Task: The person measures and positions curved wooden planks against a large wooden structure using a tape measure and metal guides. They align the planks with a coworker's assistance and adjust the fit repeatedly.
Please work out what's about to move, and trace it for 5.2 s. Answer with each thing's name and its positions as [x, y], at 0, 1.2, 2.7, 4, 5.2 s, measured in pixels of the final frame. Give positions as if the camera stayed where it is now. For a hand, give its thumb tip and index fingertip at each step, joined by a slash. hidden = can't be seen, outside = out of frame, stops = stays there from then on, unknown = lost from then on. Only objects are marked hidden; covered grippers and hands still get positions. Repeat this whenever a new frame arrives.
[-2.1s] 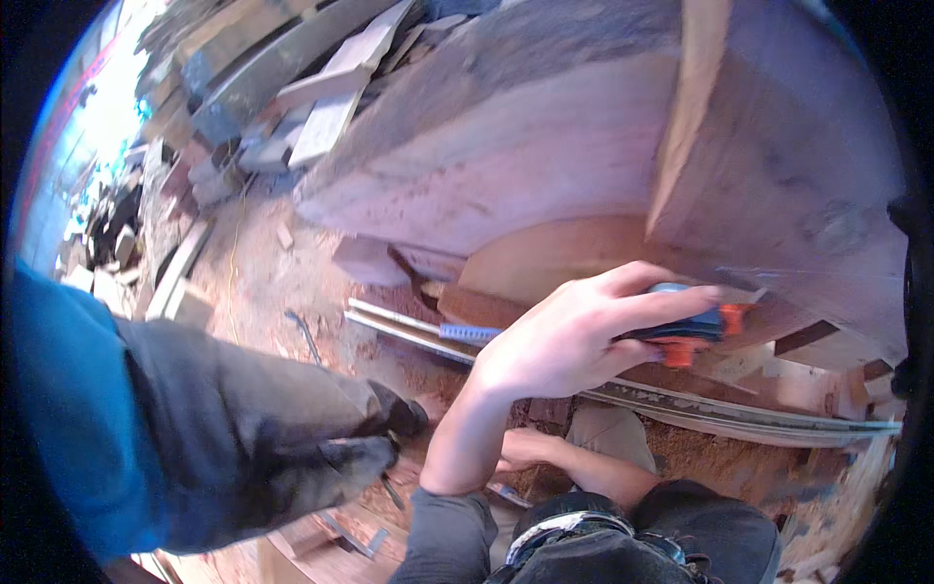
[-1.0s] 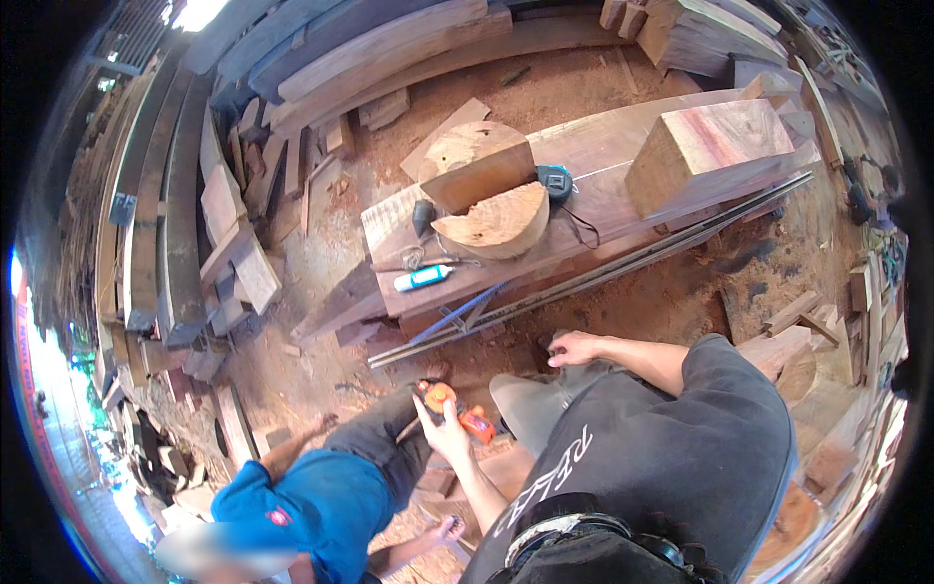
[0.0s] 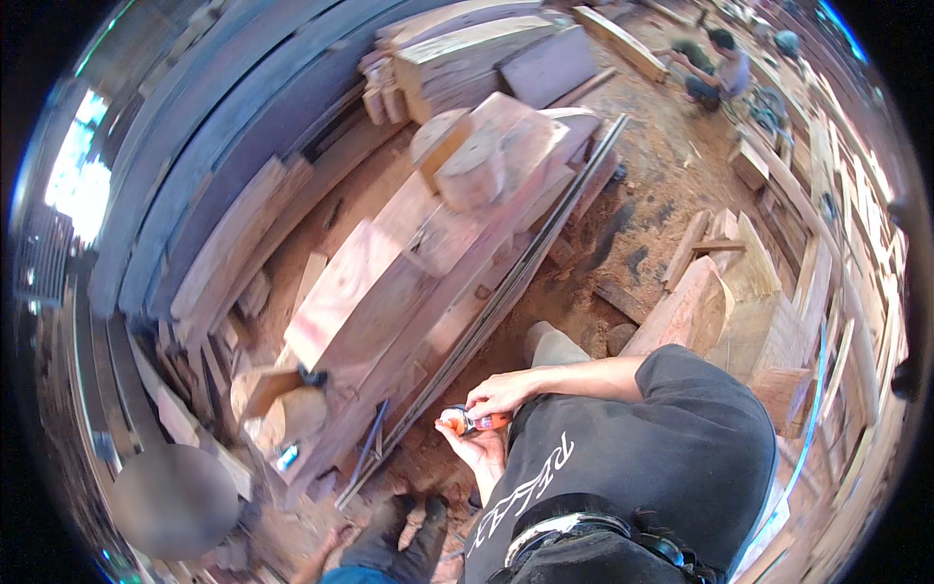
orange and black ink line reel: [473, 420] [599, 227] [686, 129] [673, 119] [667, 80]
left hand: [434, 427]/[454, 405] [582, 214]/[593, 222] [680, 120]/[675, 123] [662, 114]/[657, 116] [649, 80]/[653, 80]
right hand: [477, 420]/[471, 410] [616, 210]/[615, 220] [686, 116]/[684, 119] [684, 104]/[681, 107] [670, 63]/[673, 80]

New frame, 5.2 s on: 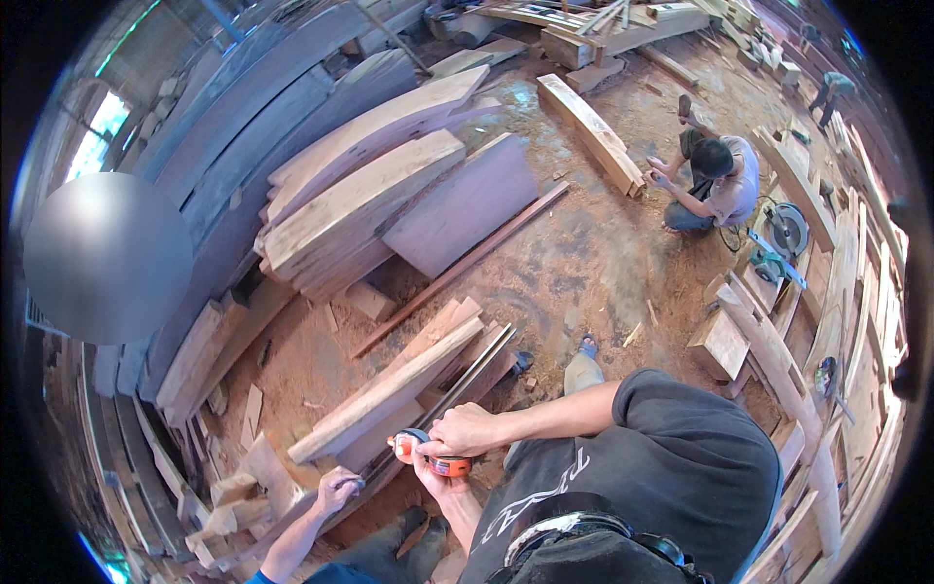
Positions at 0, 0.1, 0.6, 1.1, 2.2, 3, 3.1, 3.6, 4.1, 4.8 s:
orange and black ink line reel: [429, 454] [448, 425] [544, 262] [537, 120] [517, 7] outside outside [465, 5] [461, 10] [459, 2]
left hand: [407, 445]/[425, 433] [425, 414]/[443, 401] [525, 247]/[535, 245] [524, 115]/[534, 116] [523, 8]/[516, 11] outside outside [459, 5]/[462, 9] [453, 11]/[460, 11] [451, 2]/[457, 3]
right hand: [421, 451]/[449, 445] [440, 421]/[463, 416] [555, 243]/[555, 256] [556, 113]/[563, 135] [512, 1]/[514, 0] outside outside [472, 3]/[475, 4] [469, 10]/[474, 12] outside

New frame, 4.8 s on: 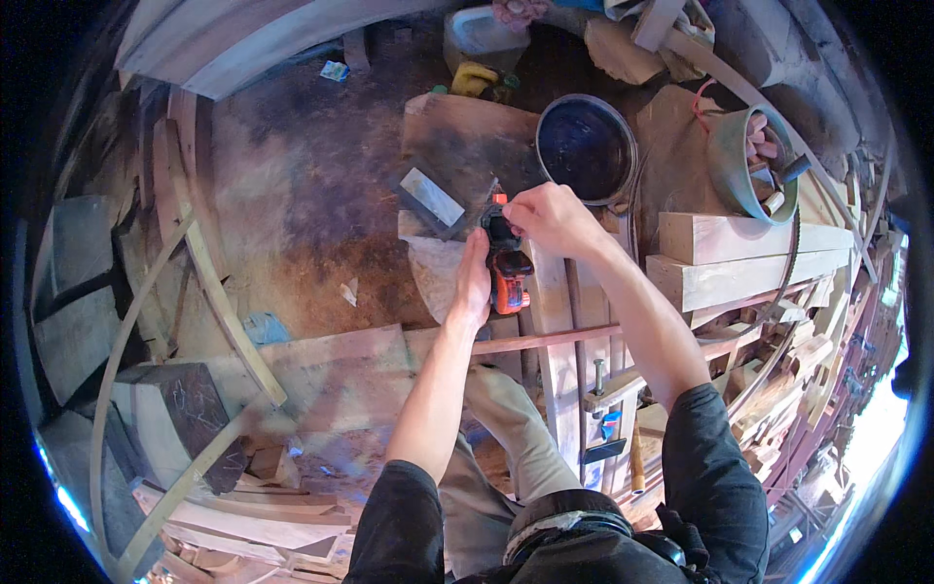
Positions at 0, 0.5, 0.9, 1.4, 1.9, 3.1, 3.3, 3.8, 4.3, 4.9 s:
orange and black ink line reel: [505, 255] [508, 312] [470, 398] [425, 341] [450, 309] [350, 580] outside outside outside outside
left hand: [477, 229]/[504, 229] [462, 280]/[499, 267] [411, 374]/[461, 356] [389, 331]/[426, 320] [418, 293]/[445, 288] [329, 583]/[335, 567] outside outside outside outside
right hand: [510, 210]/[519, 220] [481, 313]/[489, 299] [434, 431]/[431, 393] [585, 175]/[587, 176] [576, 148]/[569, 156] [322, 486]/[297, 452] [333, 500]/[326, 484] [339, 489]/[345, 479] [310, 568]/[310, 559] outside

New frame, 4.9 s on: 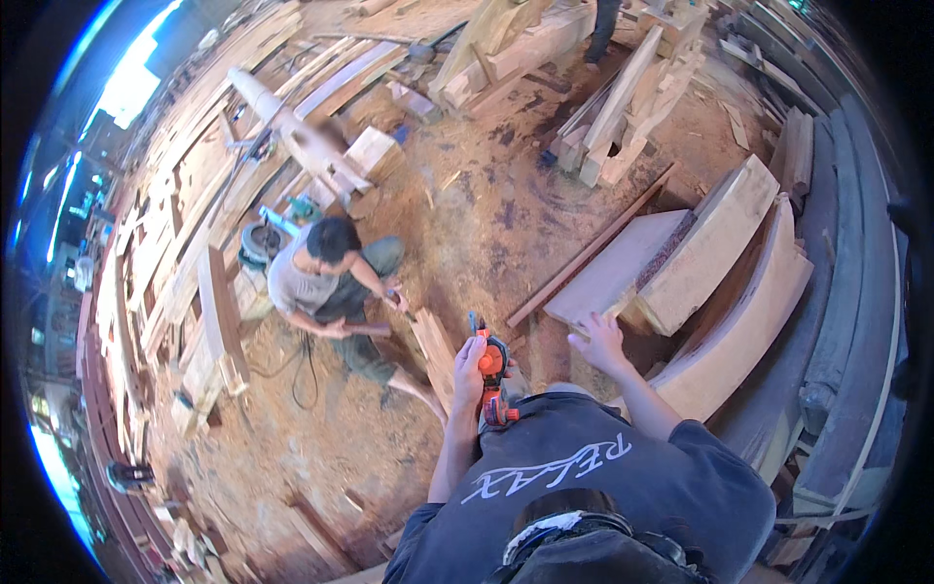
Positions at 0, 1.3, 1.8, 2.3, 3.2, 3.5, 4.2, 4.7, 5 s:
orange and black ink line reel: [492, 375] [522, 83] [526, 48] [557, 19] outside outside outside stops
right hand: [569, 338]/[580, 324] [527, 66]/[525, 77] [534, 37]/[534, 46] [561, 11]/[563, 20] outside/[595, 8] [606, 52]/[604, 59] [637, 32]/[635, 36] [627, 43]/[626, 46] [634, 30]/[633, 35]

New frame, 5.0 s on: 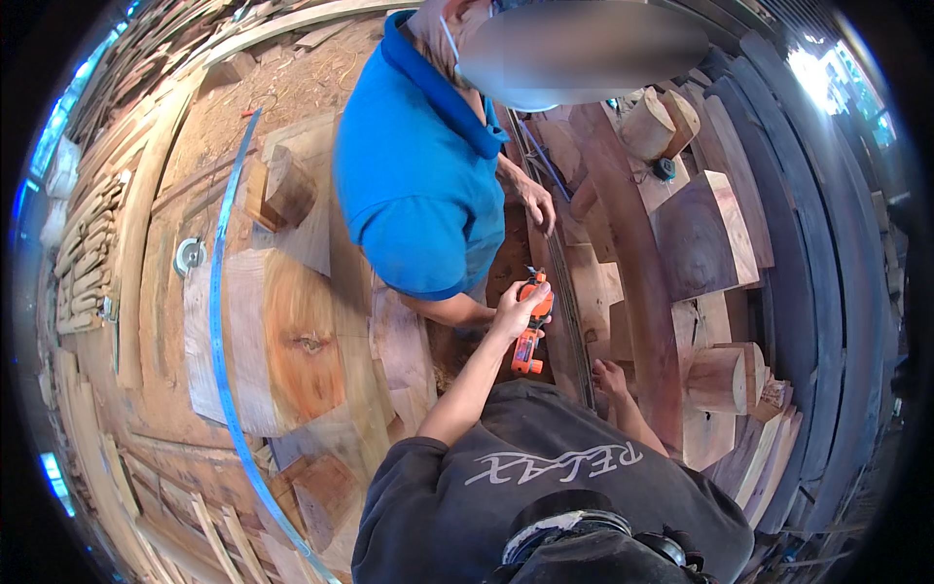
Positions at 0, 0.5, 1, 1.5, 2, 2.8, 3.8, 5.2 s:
orange and black ink line reel: [533, 320] [527, 324] [526, 326] [505, 331] [490, 381] [477, 490] outside outside
left hand: [547, 284]/[542, 289] [542, 285]/[536, 292] [538, 285]/[534, 298] [522, 296]/[515, 303] [503, 349]/[489, 343] [486, 469]/[477, 460] [526, 575]/[517, 565] outside
right hand: [596, 361]/[593, 366] [586, 378]/[583, 385] [581, 372]/[580, 380] [583, 388]/[581, 393] [586, 404]/[581, 409] [589, 441]/[585, 440] [531, 562]/[525, 558] [546, 540]/[549, 535]

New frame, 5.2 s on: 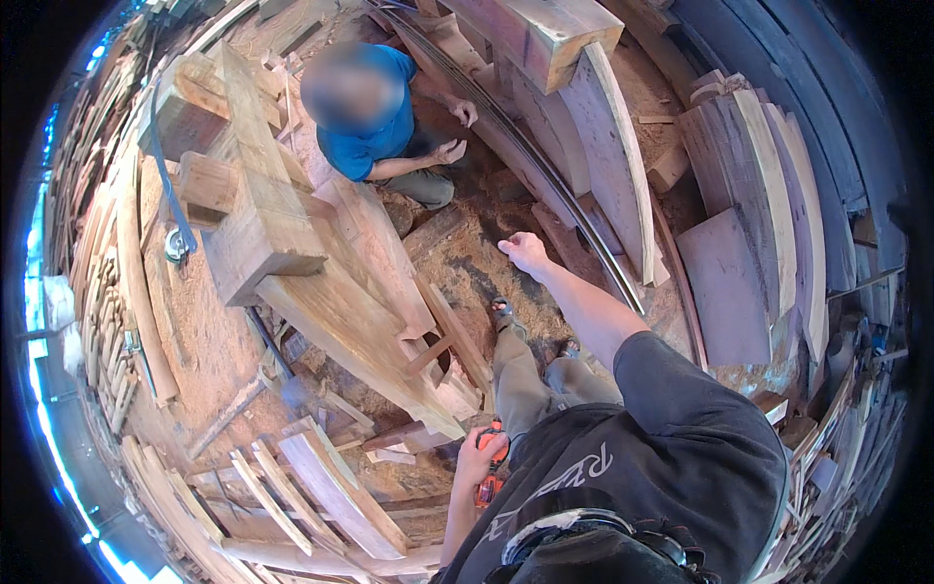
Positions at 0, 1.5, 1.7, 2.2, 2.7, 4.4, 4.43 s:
orange and black ink line reel: [492, 461] [547, 346] [561, 318] [602, 262] [593, 270] [530, 278] [529, 277]
left hand: [505, 436]/[495, 429] [565, 319]/[562, 330] [575, 295]/[575, 303] [621, 249]/[618, 256] [616, 285]/[610, 278] [533, 257]/[533, 262] [531, 256]/[530, 262]
right hand: [501, 246]/[510, 247] [605, 291]/[607, 301] [614, 290]/[616, 298] [627, 262]/[630, 271] [623, 252]/[627, 250] [535, 241]/[537, 239] [533, 241]/[534, 240]

